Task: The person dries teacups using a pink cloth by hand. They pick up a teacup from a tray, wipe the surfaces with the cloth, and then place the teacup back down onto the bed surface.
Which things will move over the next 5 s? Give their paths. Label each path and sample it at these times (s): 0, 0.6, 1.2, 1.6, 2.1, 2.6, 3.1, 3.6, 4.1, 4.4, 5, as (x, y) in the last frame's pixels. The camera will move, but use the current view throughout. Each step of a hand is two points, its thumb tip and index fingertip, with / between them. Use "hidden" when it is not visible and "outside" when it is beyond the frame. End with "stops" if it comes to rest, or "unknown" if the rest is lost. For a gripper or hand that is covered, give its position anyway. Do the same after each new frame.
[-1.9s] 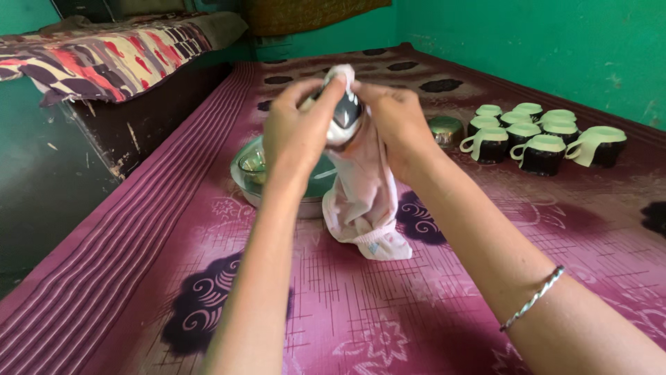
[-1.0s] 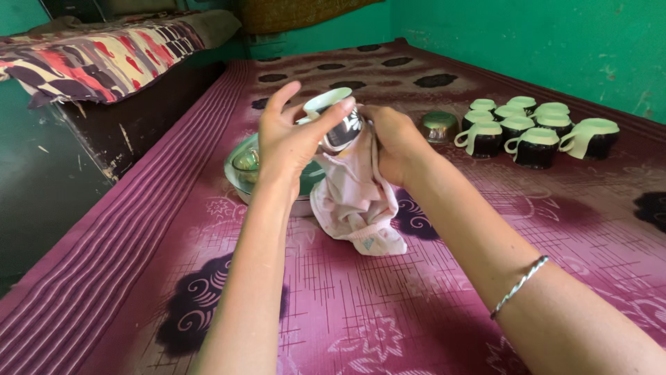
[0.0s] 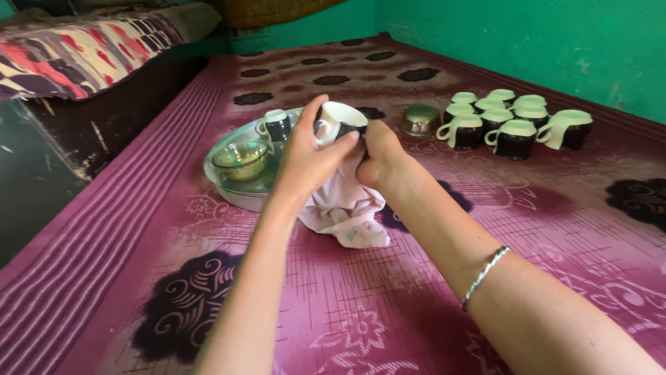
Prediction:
black and white teacup: (340, 125) (280, 131) (282, 127) (278, 129) (306, 119) (290, 117) (290, 118) (264, 118) (290, 121) (281, 103) (276, 117)
pink cloth: (343, 203) (342, 207) (341, 178) (331, 208) (337, 191) (337, 208) (338, 202) (327, 207) (340, 191) (344, 168) (341, 196)
left hand: (356, 134)/(332, 95) (296, 124)/(278, 127) (266, 112)/(278, 124) (262, 100)/(289, 103) (287, 95)/(303, 111) (264, 81)/(301, 89) (265, 88)/(305, 97) (234, 82)/(276, 97) (311, 96)/(299, 91) (249, 78)/(284, 94) (255, 79)/(284, 90)
right hand: (359, 127)/(338, 119) (297, 128)/(295, 117) (345, 107)/(339, 102) (296, 128)/(280, 105) (332, 105)/(316, 112) (306, 99)/(300, 77) (310, 100)/(307, 89) (282, 123)/(264, 102) (324, 100)/(316, 92) (347, 84)/(341, 77) (308, 101)/(307, 86)

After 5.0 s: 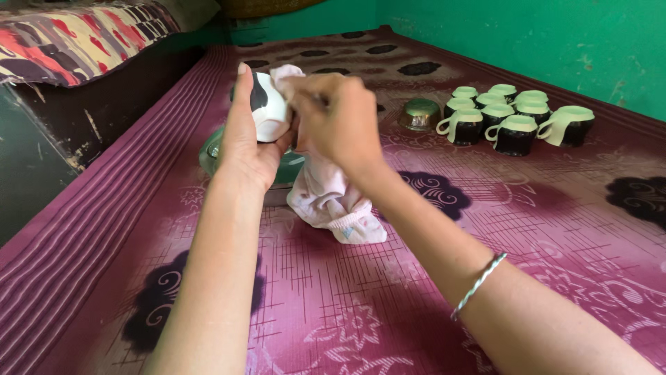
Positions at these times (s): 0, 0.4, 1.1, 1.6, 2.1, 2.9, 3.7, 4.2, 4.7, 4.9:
black and white teacup: (264, 106) (266, 108) (270, 103) (278, 123) (268, 119) (261, 130) (243, 110) (226, 101) (252, 127) (249, 127)
pink cloth: (331, 190) (331, 196) (335, 171) (325, 176) (320, 180) (309, 177) (306, 195) (305, 166) (313, 182) (324, 192)
left hand: (241, 65)/(273, 78) (256, 68)/(277, 92) (284, 85)/(252, 91) (260, 92)/(291, 104) (253, 88)/(285, 97) (253, 102)/(283, 115) (208, 83)/(235, 89) (191, 79)/(225, 76) (241, 93)/(272, 102) (232, 96)/(266, 103)
right hand: (297, 89)/(297, 73) (293, 98)/(287, 77) (324, 87)/(314, 91) (300, 97)/(304, 89) (268, 81)/(267, 70) (266, 107)/(262, 89) (278, 119)/(293, 123) (273, 79)/(265, 82) (262, 92)/(263, 76) (242, 126)/(234, 112)

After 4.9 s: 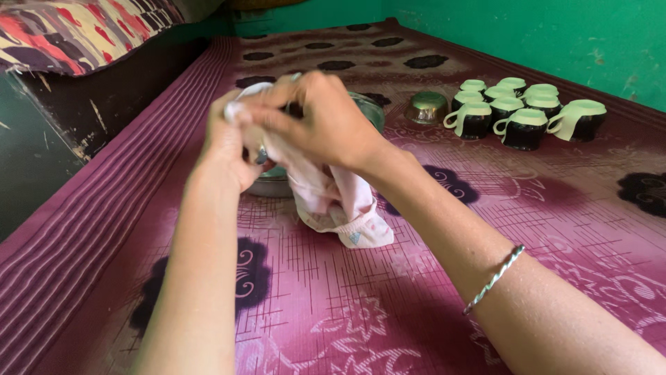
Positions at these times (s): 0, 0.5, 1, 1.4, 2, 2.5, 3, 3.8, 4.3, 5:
black and white teacup: (255, 120) (232, 106) (222, 101) (236, 89) (274, 103) (268, 101) (252, 92) (232, 49) (265, 79) (264, 94)
pink cloth: (331, 185) (341, 173) (315, 184) (323, 184) (327, 179) (330, 182) (320, 177) (323, 207) (332, 191) (326, 170)
left hand: (238, 88)/(272, 96) (211, 92)/(253, 90) (172, 95)/(221, 83) (170, 62)/(249, 68) (253, 65)/(296, 85) (246, 60)/(291, 84) (239, 52)/(270, 72) (177, 19)/(248, 44) (243, 41)/(285, 53) (241, 68)/(289, 78)
right hand: (249, 118)/(241, 104) (302, 90)/(296, 91) (258, 102)/(256, 116) (265, 90)/(262, 98) (287, 75)/(287, 93) (274, 103)/(278, 83) (274, 88)/(267, 98) (252, 138)/(251, 124) (299, 81)/(289, 42) (300, 136)/(265, 88)

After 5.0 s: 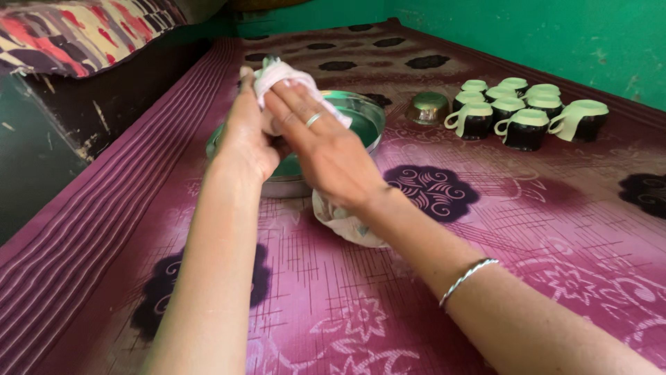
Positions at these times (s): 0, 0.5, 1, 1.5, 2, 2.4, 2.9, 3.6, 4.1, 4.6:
black and white teacup: (266, 96) (309, 113) (259, 89) (282, 70) (246, 72) (291, 84) (278, 66) (243, 71) (365, 62) (435, 101)
pink cloth: (328, 172) (348, 189) (323, 165) (331, 195) (322, 188) (334, 177) (348, 192) (361, 190) (320, 172) (320, 172)
left hand: (243, 70)/(291, 80) (299, 70)/(323, 94) (228, 66)/(284, 73) (277, 41)/(266, 54) (282, 51)/(230, 48) (309, 60)/(297, 64) (264, 44)/(289, 52) (250, 57)/(218, 75) (344, 56)/(355, 65) (420, 123)/(412, 109)
right hand: (301, 138)/(267, 90) (310, 63)/(307, 48) (273, 137)/(258, 87) (310, 64)/(304, 51) (289, 69)/(273, 62) (316, 62)/(306, 63) (293, 56)/(290, 16) (309, 133)/(335, 123) (350, 56)/(359, 35) (420, 107)/(447, 86)

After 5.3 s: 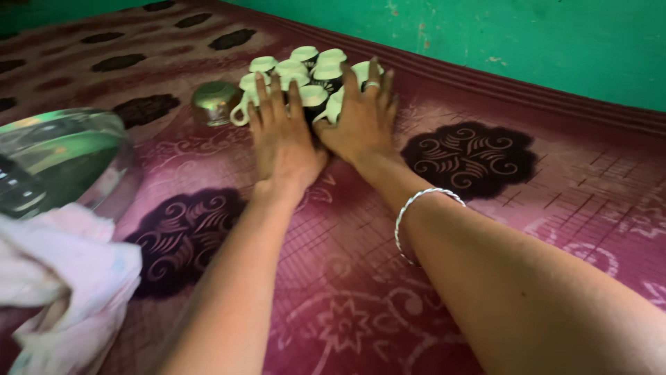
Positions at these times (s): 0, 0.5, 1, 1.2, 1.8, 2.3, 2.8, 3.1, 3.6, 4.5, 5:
black and white teacup: (341, 108) (378, 115) (428, 123) stops
black and white teacup: (6, 177) (6, 177) (6, 177) (6, 177) (167, 101) (170, 95) (175, 99) (162, 92) (117, 95) hidden hidden
pink cloth: (65, 279) (65, 279) (65, 279) (65, 279) (65, 279) (65, 279) (65, 279) (65, 279) (65, 279) (307, 223) (266, 190)
left hand: (322, 147)/(287, 81) (317, 130)/(283, 87) (273, 123)/(243, 85) (226, 133)/(194, 98) (234, 151)/(217, 118) (227, 148)/(210, 104) (234, 153)/(223, 106) (232, 149)/(217, 99) (245, 142)/(241, 98) (210, 143)/(207, 147) (181, 136)/(217, 144)
right hand: (319, 126)/(350, 63) (324, 122)/(324, 65) (284, 117)/(274, 88) (236, 129)/(228, 94) (237, 146)/(227, 102) (234, 143)/(228, 93) (238, 140)/(240, 103) (232, 138)/(241, 103) (230, 135)/(255, 109) (277, 202)/(266, 169) (256, 117)/(271, 89)

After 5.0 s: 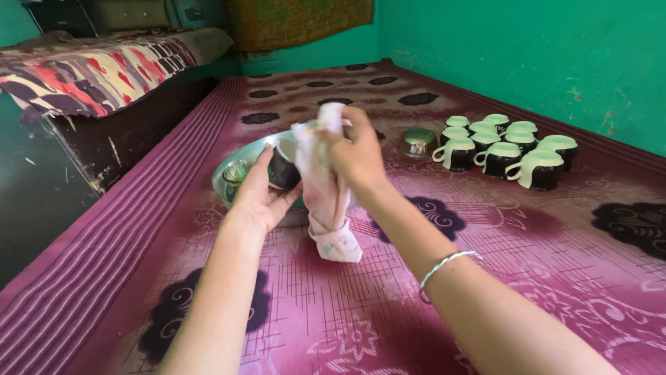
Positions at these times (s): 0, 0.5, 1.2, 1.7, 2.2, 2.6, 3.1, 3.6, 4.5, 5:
black and white teacup: (285, 165) (285, 157) (269, 152) (271, 152) (269, 152) (291, 163) (296, 161) (328, 147) (317, 159) (317, 156)
pink cloth: (326, 182) (317, 207) (313, 208) (320, 223) (311, 207) (345, 209) (352, 215) (356, 218) (357, 226) (340, 219)
left hand: (267, 144)/(285, 151) (275, 123)/(294, 136) (252, 123)/(286, 128) (263, 116)/(278, 126) (251, 91)/(286, 111) (269, 125)/(295, 136) (283, 138)/(294, 143) (310, 114)/(307, 141) (314, 124)/(309, 148) (320, 113)/(311, 134)
right hand: (325, 131)/(333, 113) (300, 128)/(296, 127) (272, 155)/(281, 156) (273, 174)/(285, 170) (283, 124)/(280, 140) (323, 129)/(328, 140) (307, 135)/(314, 108) (346, 100)/(338, 115) (334, 117)/(332, 127) (351, 116)/(326, 126)

